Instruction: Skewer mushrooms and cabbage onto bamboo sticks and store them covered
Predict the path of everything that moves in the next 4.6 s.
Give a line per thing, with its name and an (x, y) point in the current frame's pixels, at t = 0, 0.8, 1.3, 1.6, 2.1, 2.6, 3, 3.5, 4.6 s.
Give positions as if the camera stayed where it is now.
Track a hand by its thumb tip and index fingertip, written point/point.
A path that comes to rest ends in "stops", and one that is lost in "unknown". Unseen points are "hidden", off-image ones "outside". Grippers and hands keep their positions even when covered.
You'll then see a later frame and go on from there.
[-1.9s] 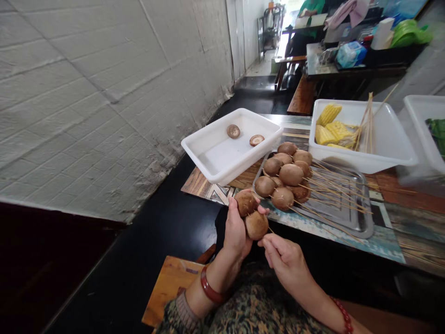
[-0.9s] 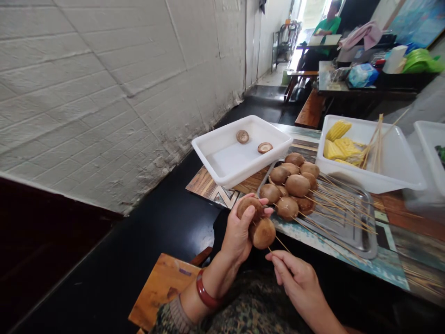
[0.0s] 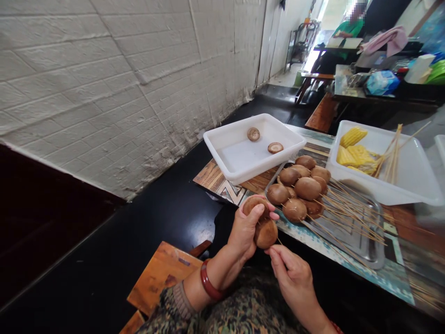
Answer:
two-mushroom bamboo skewer: (264, 228) (263, 226) (264, 209) (273, 213) (271, 212) (299, 193) (286, 190) (271, 186) (316, 167)
left hand: (264, 204)/(264, 200) (263, 199)/(261, 194) (263, 187)/(267, 188) (274, 185)/(279, 188) (283, 184)/(282, 189) (277, 192)/(283, 193) (304, 213)/(298, 207) (292, 211)/(286, 200) (283, 217)/(283, 211)
right hand: (274, 251)/(265, 257) (277, 253)/(266, 253) (296, 259)/(282, 242) (312, 250)/(301, 236) (289, 243)/(273, 234) (312, 235)/(299, 231) (299, 233)/(285, 229) (297, 240)/(286, 235) (370, 194)/(363, 185)

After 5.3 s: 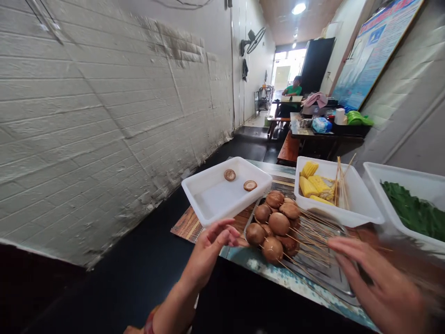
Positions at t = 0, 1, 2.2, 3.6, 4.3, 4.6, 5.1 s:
two-mushroom bamboo skewer: (269, 247) (269, 247) (269, 247) (269, 247) (264, 234) (272, 238) (276, 240)
single bamboo stick: hidden hidden outside (261, 249) (243, 199) (243, 197) (249, 187)
right hand: (332, 259)/(323, 248) outside outside (323, 287)/(311, 278) (304, 271)/(287, 250) (319, 278)/(300, 256) (360, 297)/(341, 277)

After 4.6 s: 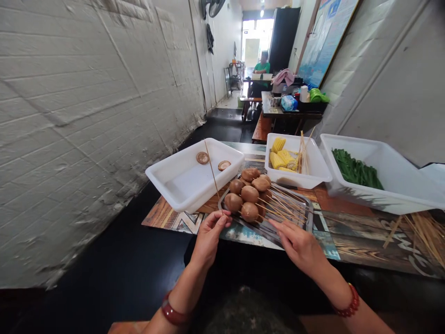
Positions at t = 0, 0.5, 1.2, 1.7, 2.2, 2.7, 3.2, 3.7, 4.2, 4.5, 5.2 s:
single bamboo stick: (213, 176) (218, 165) hidden hidden hidden hidden (247, 203) (250, 232) (256, 256) (244, 258) (225, 219)
left hand: (228, 214)/(230, 216) (231, 208)/(233, 212) (244, 193)/(248, 192) (248, 190)/(252, 186) (251, 191)/(254, 190) (243, 202)/(246, 207) (247, 247)/(246, 259) (251, 267)/(250, 278) (211, 223)/(216, 218) (199, 199)/(198, 193) (215, 171)/(217, 167)
right hand: (284, 232)/(269, 219) (311, 237)/(299, 226) (275, 207)/(267, 203) (280, 199)/(275, 189) (284, 194)/(273, 189) (276, 212)/(268, 198) (243, 213)/(238, 211) (250, 200)/(248, 185) (235, 218)/(228, 220) (228, 216)/(222, 223) (218, 193)/(211, 197)

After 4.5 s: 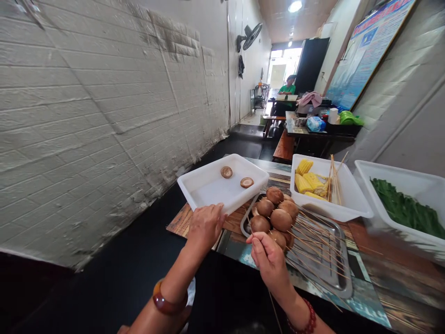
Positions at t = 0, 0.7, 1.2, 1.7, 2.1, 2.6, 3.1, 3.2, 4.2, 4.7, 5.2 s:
single bamboo stick: (268, 290) (250, 240) (253, 233) (274, 253) (292, 290) (286, 298) (273, 296) (272, 295) (267, 292) (271, 287) (268, 287)
large brown mushroom: (247, 183) (244, 184) (247, 182) (237, 196) (247, 242) (241, 239) (233, 237) (233, 237) (229, 237) (234, 240) (232, 244)
left hand: (223, 214)/(223, 207) (239, 186)/(241, 183) (245, 186)/(247, 186) (234, 191)/(239, 186) (255, 242)/(253, 225) (243, 238)/(243, 220) (232, 233)/(239, 224) (232, 233)/(238, 224) (229, 233)/(233, 223) (235, 236)/(238, 225) (233, 237)/(236, 228)
right hand: (253, 238)/(245, 244) (244, 211)/(237, 214) (246, 211)/(237, 212) (264, 226)/(254, 220) (274, 258)/(260, 236) (269, 268)/(256, 242) (263, 279)/(252, 252) (263, 279)/(250, 252) (260, 278)/(243, 252) (262, 278)/(245, 252) unknown

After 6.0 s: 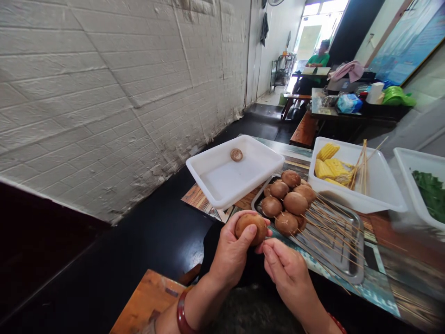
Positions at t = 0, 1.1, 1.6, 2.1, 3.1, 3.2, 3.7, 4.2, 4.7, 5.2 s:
single bamboo stick: (273, 260) (271, 260) (272, 257) (270, 258) (269, 258) (268, 259) (269, 258) (267, 254) (267, 245) (275, 217)
large brown mushroom: (251, 229) (251, 234) (252, 233) (251, 233) (252, 235) (251, 234) (252, 236) (251, 231) (251, 224) (262, 199)
left hand: (257, 226)/(257, 217) (256, 228)/(258, 220) (253, 225)/(258, 220) (252, 225)/(256, 218) (255, 231)/(259, 221) (254, 229)/(258, 220) (257, 233)/(261, 225) (251, 224)/(253, 210) (252, 217)/(259, 215) (232, 159)/(234, 159)
right hand: (265, 247)/(257, 260) (265, 249)/(259, 266) (266, 255)/(253, 259) (271, 263)/(250, 259) (269, 261)/(253, 263) (269, 261)/(251, 262) (268, 254)/(260, 267) (269, 253)/(260, 262) (267, 240)/(261, 251) (277, 217)/(270, 227)

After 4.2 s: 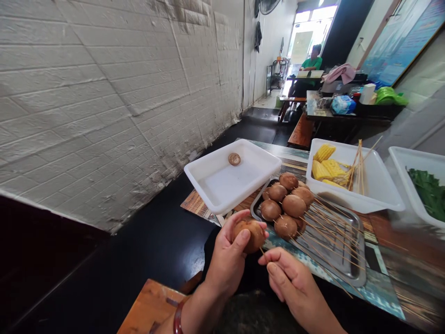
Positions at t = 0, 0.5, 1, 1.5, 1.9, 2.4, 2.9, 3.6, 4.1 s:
single bamboo stick: (266, 259) (266, 249) (273, 221) (275, 213) (285, 230) (280, 218) (275, 208) (276, 231) (275, 248)
large brown mushroom: (249, 236) (250, 229) (260, 203) (265, 193) (273, 211) (267, 205) (263, 199) (262, 217) (260, 235)
small brown mushroom: (234, 159) (234, 159) (234, 159) (234, 159) (234, 159) (234, 159) (238, 167) (247, 191) (246, 201)
left hand: (249, 229)/(251, 214) (250, 221)/(258, 219) (229, 164)/(231, 164) (272, 185)/(274, 183) (286, 207)/(283, 204) (241, 151)/(240, 153) unknown
right hand: (269, 257)/(260, 267) (266, 244)/(261, 256) (275, 221)/(269, 231) (277, 210)/(270, 222) (284, 222)/(275, 234) (283, 212)/(274, 225) (276, 203)/(269, 218) (276, 229)/(271, 243) (275, 247)/(270, 262)

